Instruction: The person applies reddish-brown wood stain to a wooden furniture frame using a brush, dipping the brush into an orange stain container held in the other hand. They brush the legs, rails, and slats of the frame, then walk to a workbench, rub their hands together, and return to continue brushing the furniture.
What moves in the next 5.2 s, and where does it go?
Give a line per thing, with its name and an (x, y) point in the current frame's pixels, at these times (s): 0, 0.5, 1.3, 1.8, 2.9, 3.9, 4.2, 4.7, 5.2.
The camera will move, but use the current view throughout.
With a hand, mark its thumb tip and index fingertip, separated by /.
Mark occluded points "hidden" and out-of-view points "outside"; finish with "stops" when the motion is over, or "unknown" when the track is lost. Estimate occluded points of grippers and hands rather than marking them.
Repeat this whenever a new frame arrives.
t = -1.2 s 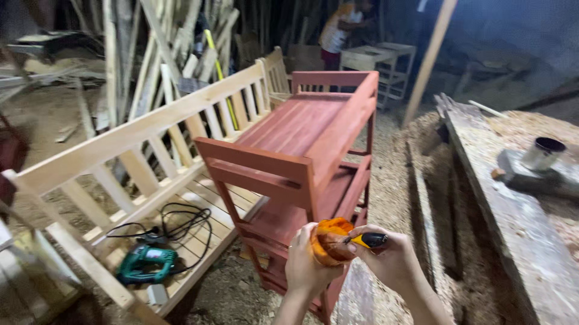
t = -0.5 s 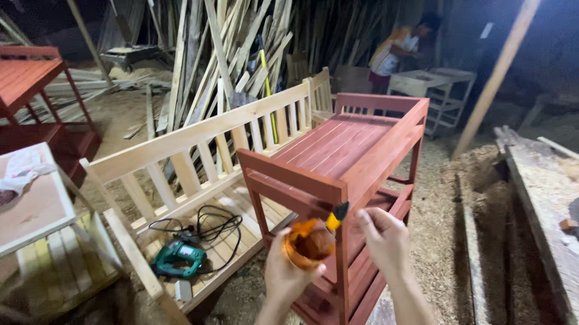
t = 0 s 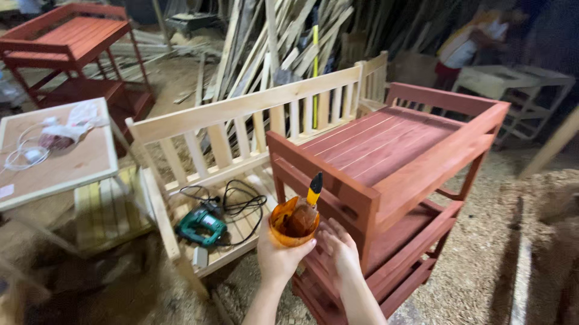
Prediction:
orange stain container: (293, 223) (274, 202) (270, 197) (282, 190) (305, 222) (281, 197) (292, 186) (329, 151) (381, 142)
paintbrush with black and yellow handle: (312, 198) (291, 183) (287, 187) (271, 198) (295, 229) (280, 192) (294, 181) (338, 150) (386, 141)
reddish-brown wooden shelf frame: (385, 194) (385, 194) (385, 194) (381, 196) (446, 240) (422, 181) stops
left hand: (314, 239)/(286, 213) (290, 219)/(268, 196) (280, 214)/(268, 187) (292, 209)/(277, 180) (315, 246)/(303, 210) (284, 217)/(280, 192) (295, 207)/(289, 180) (336, 159)/(330, 144) (381, 153)/(380, 136)
right hand: (327, 232)/(330, 218) (327, 226)/(335, 229) (340, 230)/(340, 231) (344, 225)/(344, 227) (466, 286)/(481, 281) (334, 221)/(337, 215) (305, 191)/(320, 179) (329, 146)/(341, 146) (380, 136)/(386, 144)

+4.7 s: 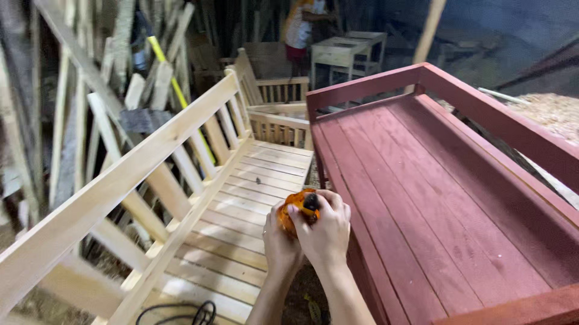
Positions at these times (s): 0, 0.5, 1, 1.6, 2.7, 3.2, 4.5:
orange stain container: (293, 211) (344, 164) (427, 170) (519, 242) (539, 230) (551, 222) (474, 143)
paintbrush with black and yellow handle: (309, 207) (360, 162) (457, 163) outside outside (577, 242) (491, 153)
left hand: (311, 219)/(288, 200) (354, 178)/(337, 156) (428, 203)/(424, 149) (497, 280)/(515, 197) (532, 257)/(567, 209) (534, 245)/(570, 209) (471, 158)/(484, 131)
right hand: (294, 208)/(309, 199) (349, 160)/(360, 166) (442, 158)/(459, 158) outside outside outside (498, 158)/(493, 141)

